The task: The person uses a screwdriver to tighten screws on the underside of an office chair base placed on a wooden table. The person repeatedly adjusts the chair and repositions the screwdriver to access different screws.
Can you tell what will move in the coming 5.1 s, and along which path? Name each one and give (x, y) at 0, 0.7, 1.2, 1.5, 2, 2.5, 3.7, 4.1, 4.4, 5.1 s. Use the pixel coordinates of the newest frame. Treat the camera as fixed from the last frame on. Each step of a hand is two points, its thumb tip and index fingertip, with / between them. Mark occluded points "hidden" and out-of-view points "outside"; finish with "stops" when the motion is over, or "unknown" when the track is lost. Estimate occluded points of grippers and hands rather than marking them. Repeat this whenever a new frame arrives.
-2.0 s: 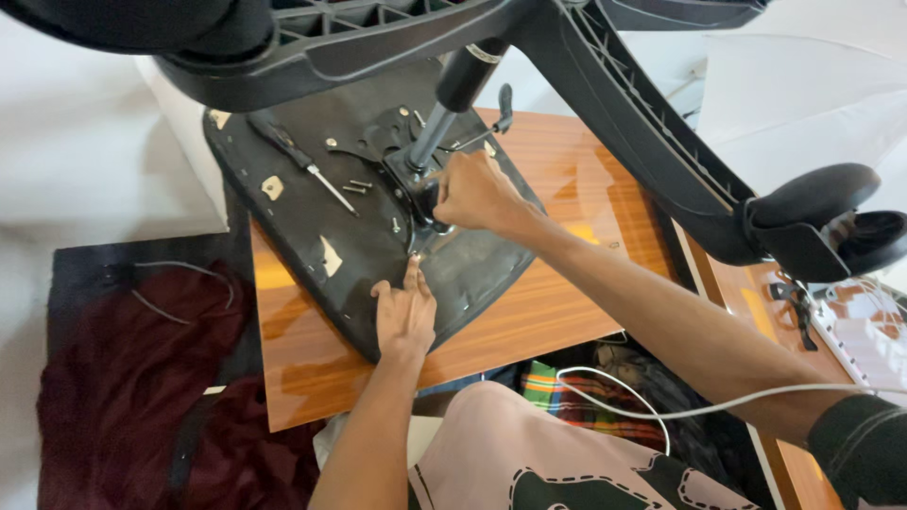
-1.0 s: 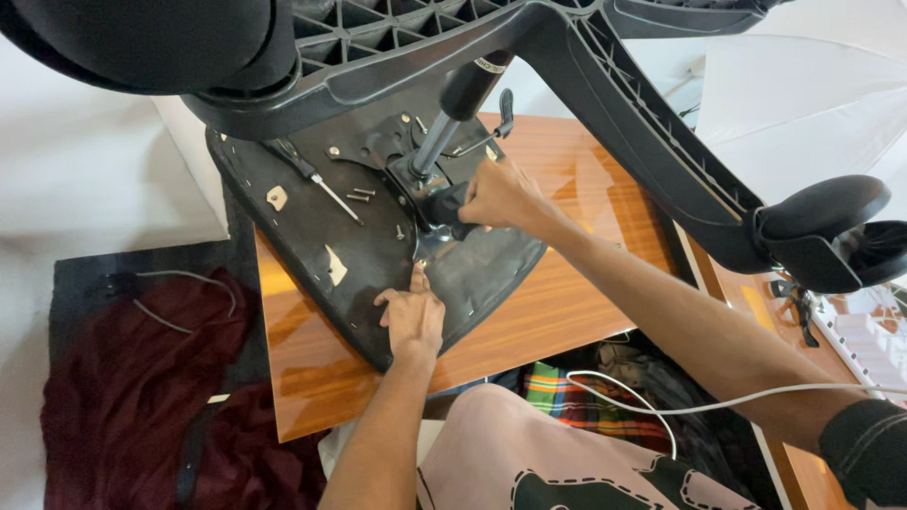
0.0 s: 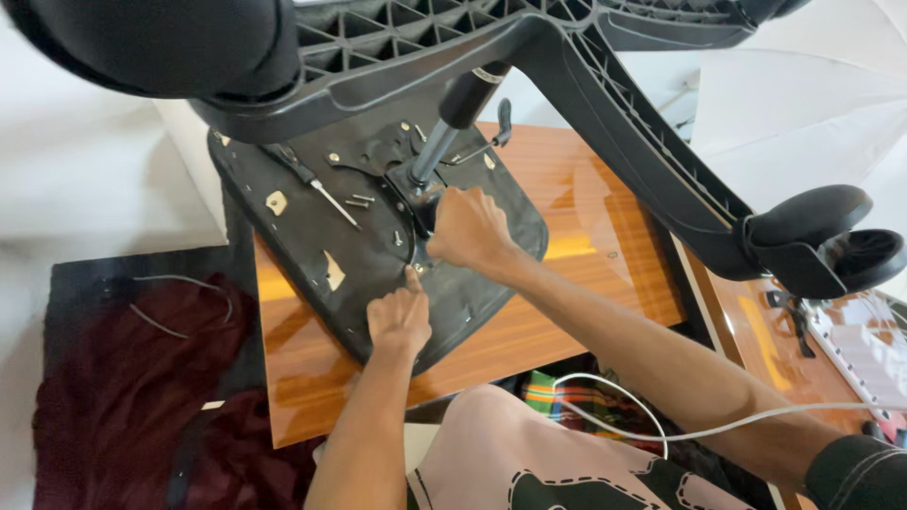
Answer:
black office chair: (424, 167) (424, 167) (424, 167) (424, 167) (424, 167) (422, 160) (437, 180) (404, 180) (409, 182) (411, 183)
screwdriver with black and orange handle: (310, 180) (310, 180) (310, 180) (309, 177) (308, 224) (371, 291) (285, 198) (258, 210) (300, 258) (392, 327)
screwdriver with black handle: (429, 234) (465, 243) (493, 255) (528, 304) (572, 263) (540, 204) (519, 319) (518, 327) (518, 323) (477, 239)
left hand: (412, 320)/(404, 266) (408, 325)/(407, 261) (367, 256)/(351, 265) (345, 212)/(311, 213) (348, 264)/(327, 267) (396, 331)/(389, 332) (299, 246)/(269, 250) (271, 263)/(243, 256) (322, 316)/(300, 317) (408, 369)/(406, 378)
right hand: (443, 243)/(449, 232) (474, 232)/(477, 231) (526, 254)/(510, 257) (545, 326)/(528, 319) (554, 268)/(552, 277) (526, 220)/(536, 218) (489, 332)/(505, 339) (500, 338)/(507, 346) (517, 336)/(518, 343) (473, 264)/(486, 243)

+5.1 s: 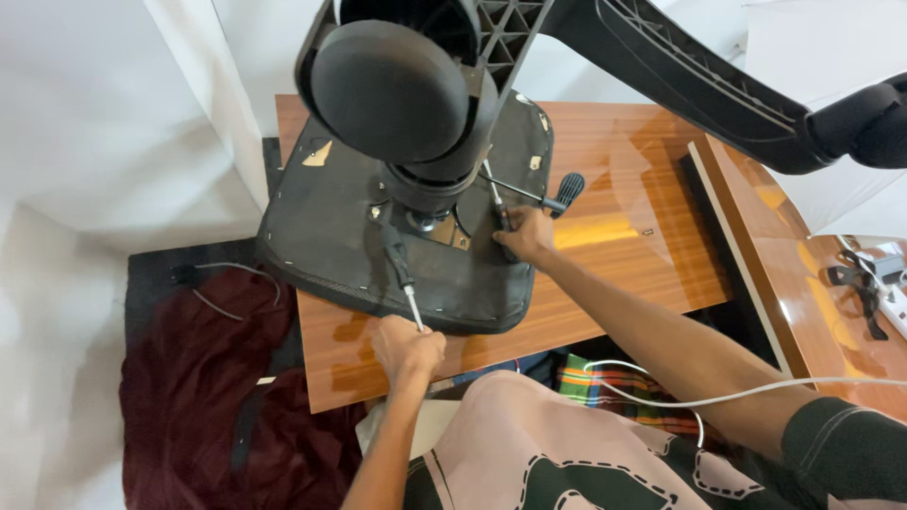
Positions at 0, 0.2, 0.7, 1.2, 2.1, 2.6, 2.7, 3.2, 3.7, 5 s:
screwdriver with black and orange handle: (405, 280) (379, 261) hidden hidden (348, 200) stops
screwdriver with black handle: (502, 213) (500, 220) (518, 273) (523, 271) (536, 244) (508, 243) (504, 239) (468, 205) (442, 226) (504, 226)
left hand: (432, 336)/(430, 344) (407, 317)/(400, 318) (322, 234)/(312, 237) (375, 228)/(369, 213) (452, 274)/(453, 275) (437, 286)/(436, 283) (436, 288)/(435, 283) (435, 285)/(435, 280) (434, 286)/(436, 279) (435, 287)/(437, 266)
right hand: (497, 238)/(510, 217) (496, 248)/(510, 228) (532, 300)/(531, 284) (542, 293)/(537, 274) (554, 255)/(557, 242) (526, 250)/(526, 237) (521, 242)/(518, 228) (467, 186)/(478, 187) (419, 223)/(421, 197) (523, 231)/(515, 215)

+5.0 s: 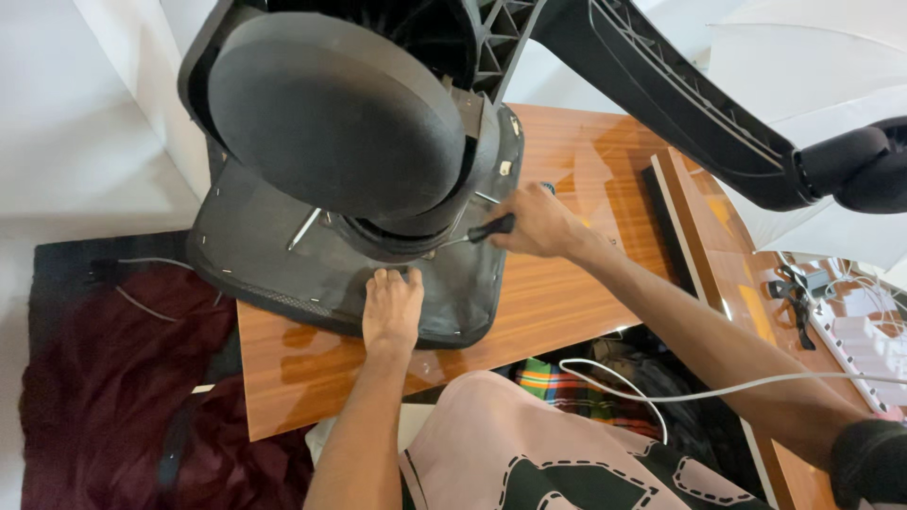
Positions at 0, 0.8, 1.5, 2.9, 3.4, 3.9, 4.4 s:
screwdriver with black handle: (478, 234) (453, 215) (504, 257) (502, 269) (498, 276) (496, 260) (494, 238)
left hand: (404, 294)/(407, 273) (405, 285)/(406, 266) (412, 257)/(410, 251) (408, 281)/(406, 270) stops
right hand: (496, 240)/(489, 223) (466, 212)/(463, 202) (521, 270)/(520, 256) (518, 284)/(515, 270) (511, 289)/(508, 276) (510, 272)/(504, 251) (506, 248)/(497, 230)

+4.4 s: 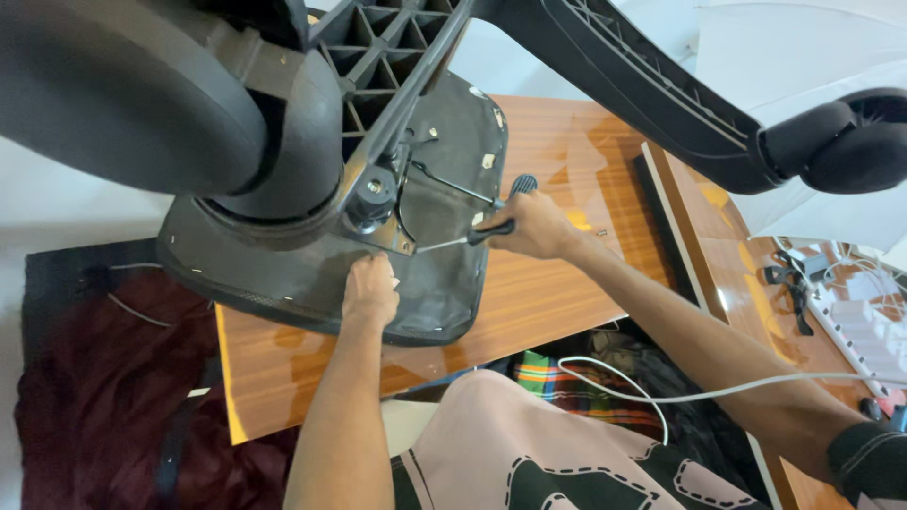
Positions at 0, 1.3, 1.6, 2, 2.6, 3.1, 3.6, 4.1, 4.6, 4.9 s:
screwdriver with black handle: (476, 237) (461, 238) (479, 255) (480, 283) (478, 296) (476, 286) (472, 287) (468, 290) stops
left hand: (390, 286)/(388, 274) (390, 273)/(384, 253) (390, 284)/(383, 262) (366, 261)/(366, 259) (317, 200)/(306, 180) (296, 185)/(295, 191) (289, 166)/(299, 162) (340, 227)/(293, 219) (343, 239)/(316, 237) (318, 195)/(292, 181)
right hand: (489, 246)/(479, 228) (475, 245)/(462, 230) (493, 269)/(480, 247) (492, 302)/(482, 276) (483, 318)/(477, 274) (485, 302)/(485, 286) (482, 304)/(481, 289) (475, 308)/(474, 291) stops

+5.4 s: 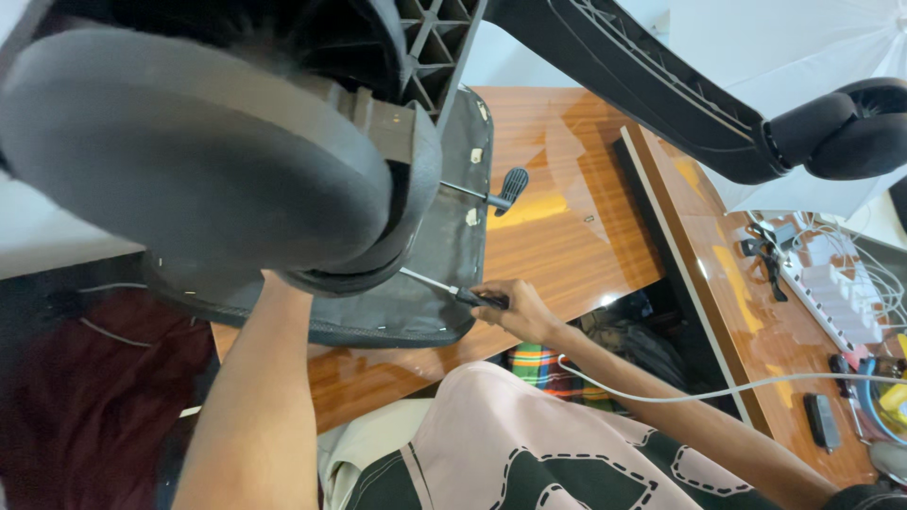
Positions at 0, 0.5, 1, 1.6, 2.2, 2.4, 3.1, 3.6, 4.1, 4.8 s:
black office chair: (361, 166) (361, 166) (361, 166) (361, 166) (386, 164) (387, 162) (388, 153) stops
screwdriver with black handle: (463, 295) (450, 282) (449, 282) (447, 283) (447, 280) (447, 277) (447, 280) stops
left hand: (320, 208)/(298, 190) (315, 211)/(298, 193) (308, 231)/(298, 215) (430, 198)/(317, 128) (348, 110)/(300, 109) (329, 92)/(270, 66) (308, 177)/(273, 152) (311, 237)/(313, 223) (314, 229)/(308, 225) (310, 217)/(293, 221)
right hand: (477, 314)/(474, 292) (465, 301)/(462, 283) (465, 302)/(461, 276) (461, 304)/(456, 276) (461, 302)/(460, 273) (460, 299)/(458, 271) (458, 300)/(460, 272) (472, 307)/(458, 279) stops

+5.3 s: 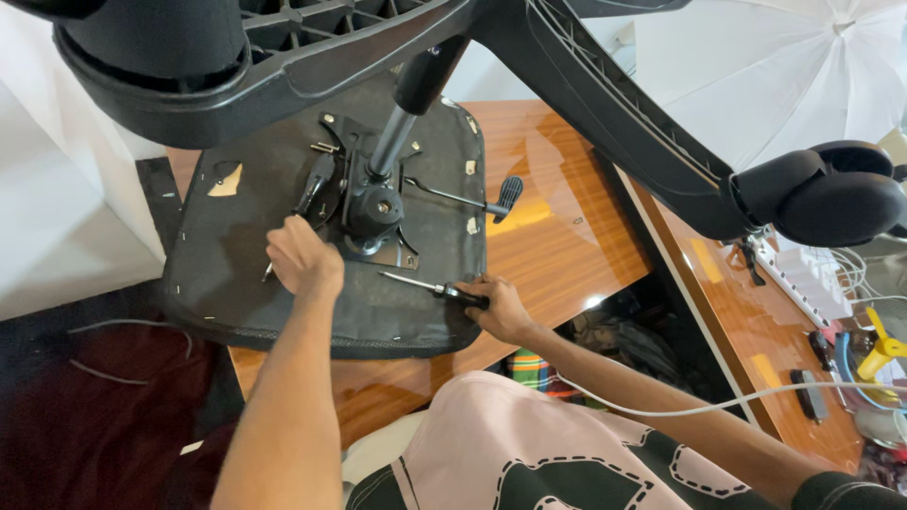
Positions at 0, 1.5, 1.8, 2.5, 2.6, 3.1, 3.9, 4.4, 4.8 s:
screwdriver with black and orange handle: (302, 208) (302, 208) (302, 208) (303, 214) (299, 214) (318, 270) (476, 255) (459, 243) (404, 225)
screwdriver with black handle: (448, 292) (444, 292) (446, 293) (419, 296) (418, 295) (406, 296) stops
left hand: (321, 247)/(308, 241) (350, 295)/(354, 244) (337, 284)/(344, 237) (296, 220)/(270, 223) (288, 234)/(278, 230) (302, 312)/(302, 299) (326, 331)/(255, 282) stops
right hand: (471, 315)/(454, 285) (470, 313)/(452, 286) (470, 315)/(453, 288) (442, 314)/(428, 285) (440, 313)/(429, 282) (462, 260)/(444, 241) (495, 265)/(498, 244) (480, 246)/(466, 222) (396, 242)/(392, 202)

